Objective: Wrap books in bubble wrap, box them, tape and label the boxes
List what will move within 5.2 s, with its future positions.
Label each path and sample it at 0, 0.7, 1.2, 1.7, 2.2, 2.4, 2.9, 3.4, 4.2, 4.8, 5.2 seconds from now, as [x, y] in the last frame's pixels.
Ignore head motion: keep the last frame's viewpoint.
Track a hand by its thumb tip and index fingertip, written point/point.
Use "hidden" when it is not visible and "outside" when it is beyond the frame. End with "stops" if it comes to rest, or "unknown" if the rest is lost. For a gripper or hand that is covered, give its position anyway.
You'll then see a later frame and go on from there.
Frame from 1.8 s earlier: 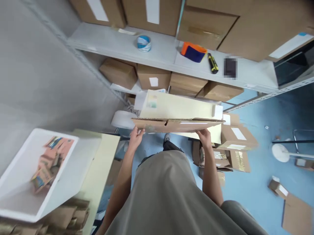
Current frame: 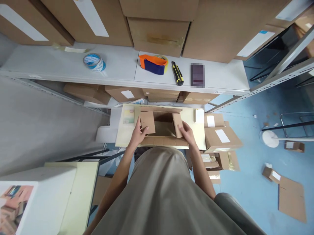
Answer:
orange and blue tape dispenser: [153, 64] [153, 64] [153, 64] [153, 64] [153, 64] [153, 64] [152, 64] [155, 117] [153, 141] [154, 142] [162, 118]
left hand: [149, 128]/[142, 116] [152, 142]/[151, 136] [149, 130]/[148, 123] [146, 122]/[142, 116] [147, 121]/[144, 111] [146, 107]/[146, 97] [144, 96]/[149, 90] [151, 134]/[149, 130] [140, 146]/[140, 140] [138, 139]/[139, 140] [130, 123]/[130, 126]
right hand: [180, 125]/[179, 121] [181, 124]/[182, 120] [178, 127]/[182, 118] [181, 120]/[177, 118] [179, 120]/[182, 115] [174, 103]/[175, 95] [155, 72]/[157, 63] [153, 126]/[150, 120] [161, 147]/[162, 143] [157, 151]/[162, 143] [162, 122]/[173, 122]

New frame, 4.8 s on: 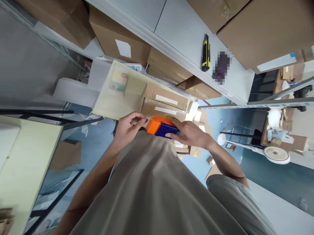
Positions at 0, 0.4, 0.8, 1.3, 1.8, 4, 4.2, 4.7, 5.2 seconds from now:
brown cardboard box: [165, 105] [165, 105] [165, 105] [166, 108] [184, 118] [158, 112] [159, 112] [171, 116] [171, 116]
orange and blue tape dispenser: [163, 127] [185, 104] [178, 101] [184, 106] [192, 114] hidden [182, 119] [189, 71] [178, 30]
left hand: [144, 118]/[142, 118] [131, 92]/[129, 96] [140, 95]/[138, 100] [164, 110]/[160, 88] [155, 124]/[151, 102] [141, 123]/[150, 98] [141, 124]/[150, 99] [190, 85]/[199, 80] [170, 77]/[174, 72]
right hand: [167, 138]/[168, 129] [186, 108]/[191, 111] [177, 103]/[184, 107] [184, 107]/[190, 111] [190, 116]/[196, 119] unknown

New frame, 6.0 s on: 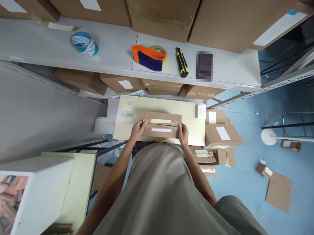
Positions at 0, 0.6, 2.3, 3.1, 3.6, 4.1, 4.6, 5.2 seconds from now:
brown cardboard box: [162, 125] [159, 117] [167, 136] [161, 128] [160, 118] [158, 115] [160, 119] [159, 116]
left hand: [146, 122]/[147, 124] [142, 131]/[143, 126] [146, 138]/[147, 137] [137, 133]/[140, 129] [141, 122]/[135, 115] [152, 120]/[150, 114] [147, 133]/[148, 129] [128, 112]/[125, 107]
right hand: [183, 125]/[182, 122] [177, 131]/[176, 129] [183, 145]/[181, 148] [181, 136]/[181, 132] [182, 124]/[185, 117] [172, 119]/[168, 109] [176, 108]/[170, 104] [170, 118]/[168, 112]

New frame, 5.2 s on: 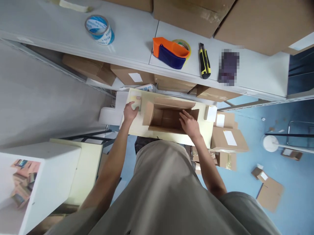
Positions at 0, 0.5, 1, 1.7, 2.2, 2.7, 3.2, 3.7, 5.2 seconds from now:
orange and blue tape dispenser: [171, 53] [171, 53] [171, 53] [171, 53] [171, 53] [171, 53] [171, 53] [171, 53] [170, 71]
book in translucent wrap: [135, 104] [135, 100] [134, 103] [170, 122] [172, 116] [172, 119] [172, 121] hidden hidden
left hand: [138, 108]/[134, 103] [138, 108]/[132, 102] [139, 113]/[138, 110] [163, 129]/[162, 123] [166, 118]/[173, 113] [161, 120]/[168, 112] [163, 134]/[160, 118] [165, 119]/[164, 100] [159, 102]/[163, 99]
right hand: [182, 119]/[179, 113] [179, 128]/[178, 121] [161, 122]/[159, 112] [178, 128]/[178, 121] [183, 119]/[176, 112] [183, 119]/[180, 113] [181, 125]/[189, 111] [186, 119]/[196, 108] [167, 86]/[172, 77]

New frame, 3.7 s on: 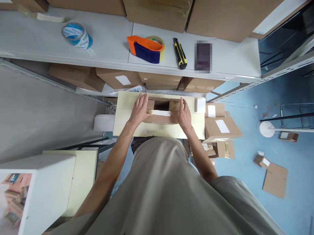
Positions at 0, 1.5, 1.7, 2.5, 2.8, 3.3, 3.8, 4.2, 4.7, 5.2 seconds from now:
orange and blue tape dispenser: [146, 49] [147, 65] [153, 106] [157, 122] [157, 121] [153, 126] [146, 122] [145, 109] [143, 108] [146, 107]
left hand: [153, 114]/[149, 95] [139, 94]/[143, 91] [148, 117]/[147, 115] [148, 128]/[146, 117] [146, 131]/[148, 124] [140, 120]/[142, 122] [136, 118]/[139, 121] [126, 111]/[129, 114] [140, 111]/[143, 115] [148, 116]/[147, 109]
right hand: [173, 111]/[181, 99] [146, 79]/[151, 71] [151, 114]/[153, 108] [158, 133]/[162, 125] [159, 133]/[163, 123] [153, 132]/[158, 124] [142, 125]/[154, 123] [139, 113]/[155, 113] [137, 110]/[152, 109] [139, 111]/[153, 108]

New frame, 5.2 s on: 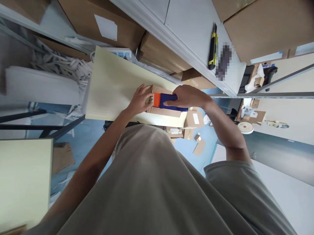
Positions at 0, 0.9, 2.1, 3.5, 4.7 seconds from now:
brown cardboard box: [163, 102] [165, 102] [167, 104] [149, 101] [149, 101]
orange and blue tape dispenser: [170, 101] [205, 112] [187, 106] [160, 139] [171, 130]
left hand: [155, 106]/[154, 97] [154, 105]/[152, 97] [152, 100]/[147, 96] [154, 144]/[154, 136] [162, 134]/[159, 134]
right hand: [163, 105]/[175, 103] [200, 114]/[206, 116] [189, 107]/[184, 109] [156, 143]/[158, 138] [172, 135]/[172, 127]

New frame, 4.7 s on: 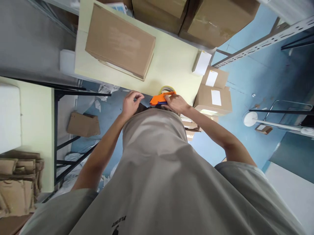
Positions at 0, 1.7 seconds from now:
brown cardboard box: [121, 43] [135, 40]
orange and blue tape dispenser: [162, 99] [164, 92]
left hand: [142, 96]/[141, 98] [145, 67]/[137, 63]
right hand: [162, 104]/[166, 97] [167, 98]/[163, 94]

